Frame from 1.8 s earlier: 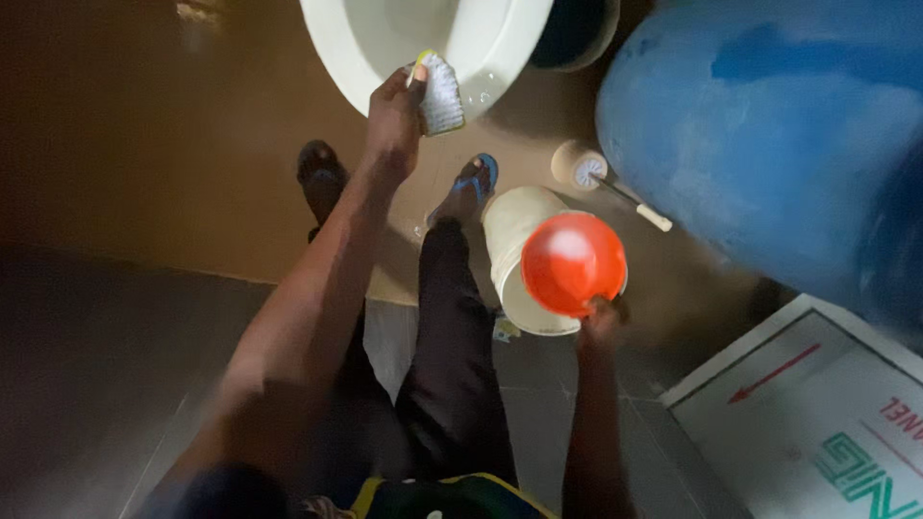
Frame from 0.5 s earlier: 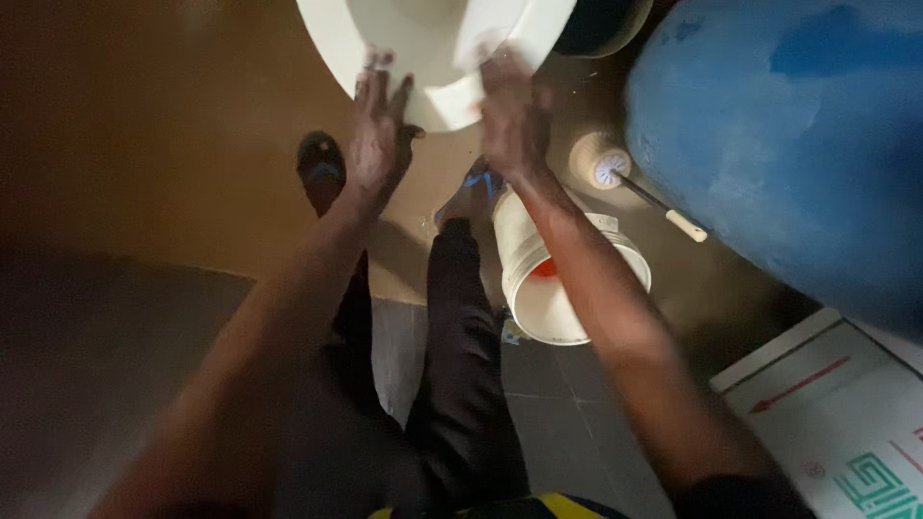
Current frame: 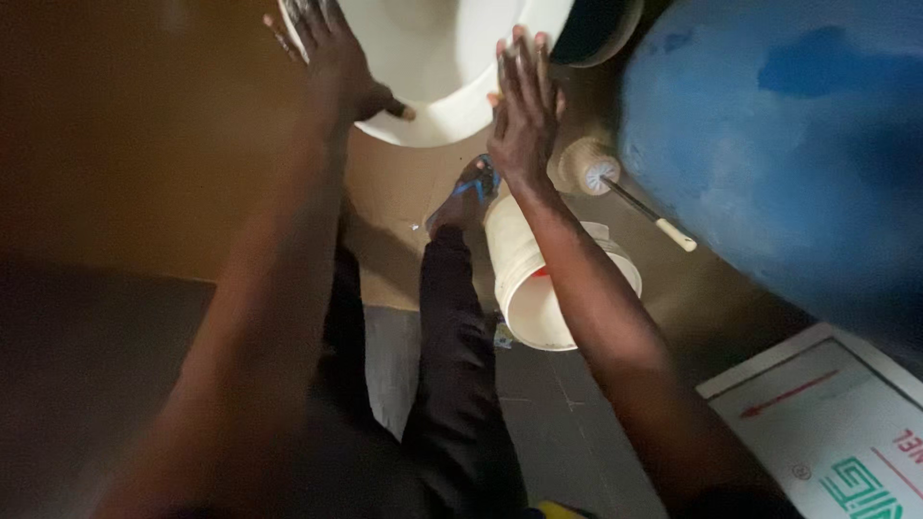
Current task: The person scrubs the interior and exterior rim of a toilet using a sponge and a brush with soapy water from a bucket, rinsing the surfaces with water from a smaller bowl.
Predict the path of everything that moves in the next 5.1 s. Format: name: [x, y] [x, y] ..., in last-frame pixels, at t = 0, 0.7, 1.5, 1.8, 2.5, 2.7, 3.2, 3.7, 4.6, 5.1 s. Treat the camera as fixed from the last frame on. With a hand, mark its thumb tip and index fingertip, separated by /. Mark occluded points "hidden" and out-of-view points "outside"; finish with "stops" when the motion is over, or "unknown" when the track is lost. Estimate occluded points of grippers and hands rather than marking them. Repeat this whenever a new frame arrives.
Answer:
yellow scrub brush with white bristles: [513, 75] [497, 96] outside outside outside outside [525, 51] [521, 68] [513, 97] [492, 161]
left hand: [408, 114]/outside [408, 106]/outside [408, 118]/outside [413, 125]/outside [413, 112]/outside [411, 113]/outside [403, 113]/outside [409, 116]/outside [412, 84]/[348, 1] [407, 116]/[393, 66]
right hand: [475, 99]/[476, 72] [486, 124]/[471, 93] [501, 80]/[504, 49] [535, 2]/outside outside outside [490, 82]/[479, 34] [463, 140]/[465, 105] [488, 89]/[507, 53] [477, 153]/[498, 112]

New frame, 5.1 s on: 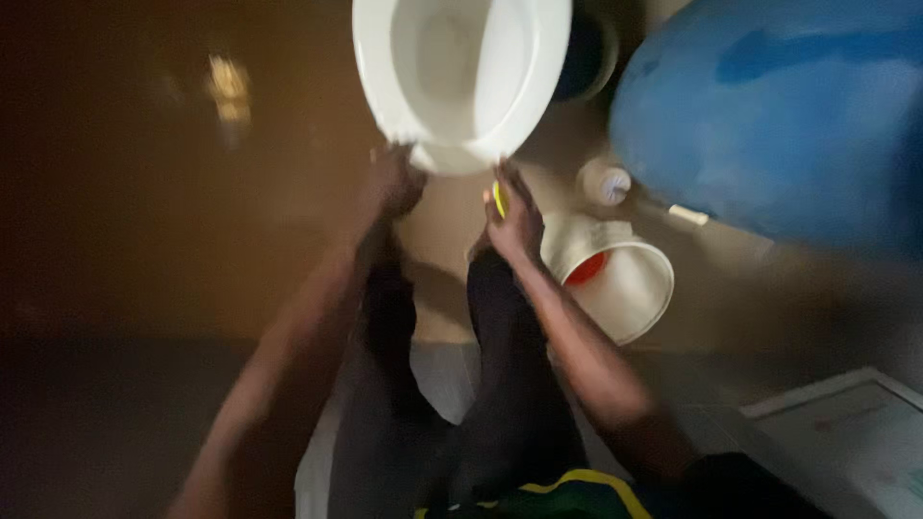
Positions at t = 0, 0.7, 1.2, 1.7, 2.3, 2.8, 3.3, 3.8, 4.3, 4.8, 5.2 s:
yellow scrub brush with white bristles: [499, 199] [610, 41] outside outside outside [445, 2] [407, 21] [406, 39] [396, 21] stops
left hand: [426, 175]/[411, 140] [510, 54]/outside outside outside [453, 50]/[444, 49] [418, 67]/[415, 73] [419, 68]/[419, 79] [417, 56]/[408, 57] [402, 32]/[386, 28] [405, 34]/[393, 36] [409, 34]/[396, 35]
right hand: [486, 195]/[498, 160] [577, 39]/outside outside outside outside [435, 9]/outside [419, 34]/outside [419, 59]/[377, 30] [408, 45]/[368, 5] [412, 41]/outside [409, 40]/outside

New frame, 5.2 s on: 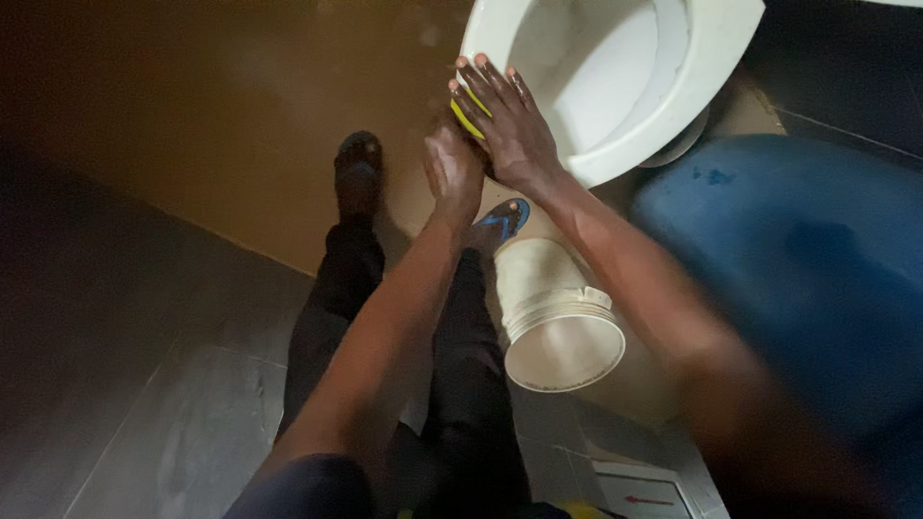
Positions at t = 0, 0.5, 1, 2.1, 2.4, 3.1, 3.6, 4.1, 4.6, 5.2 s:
yellow scrub brush with white bristles: [470, 112] [468, 115] [601, 168] [593, 183] [591, 183] [589, 181] stops
left hand: [476, 127]/[462, 117] [471, 126]/[461, 115] [470, 143]/[435, 116] [489, 166]/[478, 62] [485, 170]/[488, 55] [480, 137]/[487, 54] [483, 166]/[491, 61] [480, 160]/[495, 57] [487, 157]/[490, 57] [483, 153]/[493, 55]
right hand: [473, 136]/[451, 82] [480, 126]/[455, 83] [581, 174]/[618, 135] [578, 181]/[618, 151] [573, 182]/[616, 154] [569, 181]/[617, 151] [570, 180]/[621, 151] [571, 177]/[621, 145] stops

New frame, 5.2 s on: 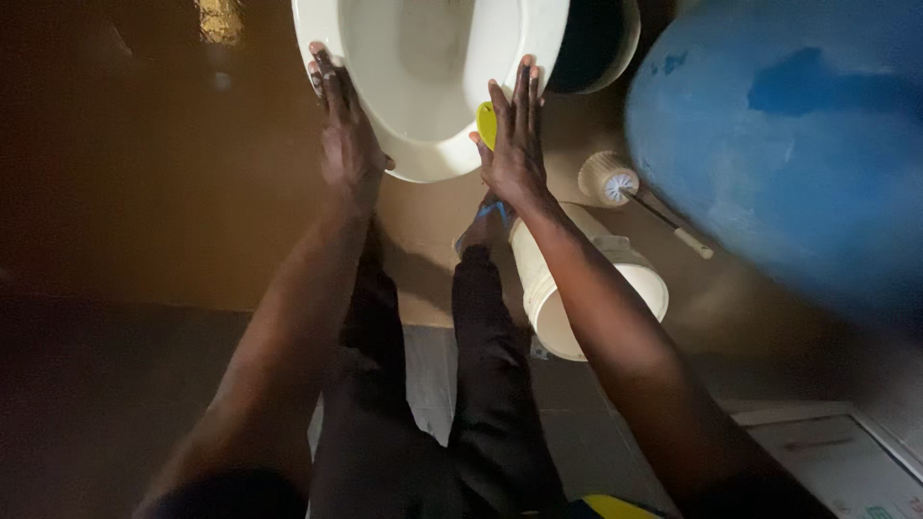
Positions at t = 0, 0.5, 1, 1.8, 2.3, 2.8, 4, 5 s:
left hand: [392, 152]/[340, 62] [398, 153]/[341, 61] [394, 153]/[336, 58] [380, 137]/[336, 57] [394, 149]/[338, 56] [392, 147]/[339, 58] [394, 156]/[338, 60] [397, 154]/[334, 55]

